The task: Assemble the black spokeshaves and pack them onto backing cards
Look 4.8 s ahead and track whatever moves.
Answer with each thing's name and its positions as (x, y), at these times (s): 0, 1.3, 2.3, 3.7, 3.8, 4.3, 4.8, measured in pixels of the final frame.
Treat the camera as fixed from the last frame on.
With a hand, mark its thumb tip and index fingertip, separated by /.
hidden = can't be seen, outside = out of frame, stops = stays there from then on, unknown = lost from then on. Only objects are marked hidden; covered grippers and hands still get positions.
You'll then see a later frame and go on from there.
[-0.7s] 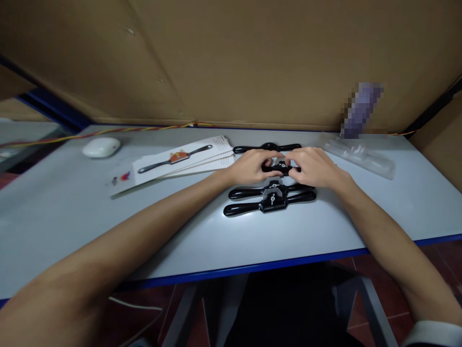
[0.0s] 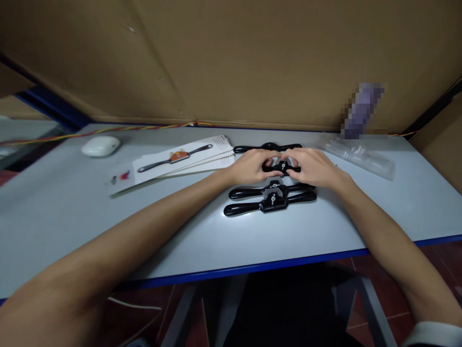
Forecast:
right hand: (290, 169)/(282, 162) (290, 166)/(283, 164) (289, 166)/(284, 164) (287, 167)/(277, 166) (287, 167)/(278, 165) (285, 164)/(292, 164) (282, 160)/(284, 164)

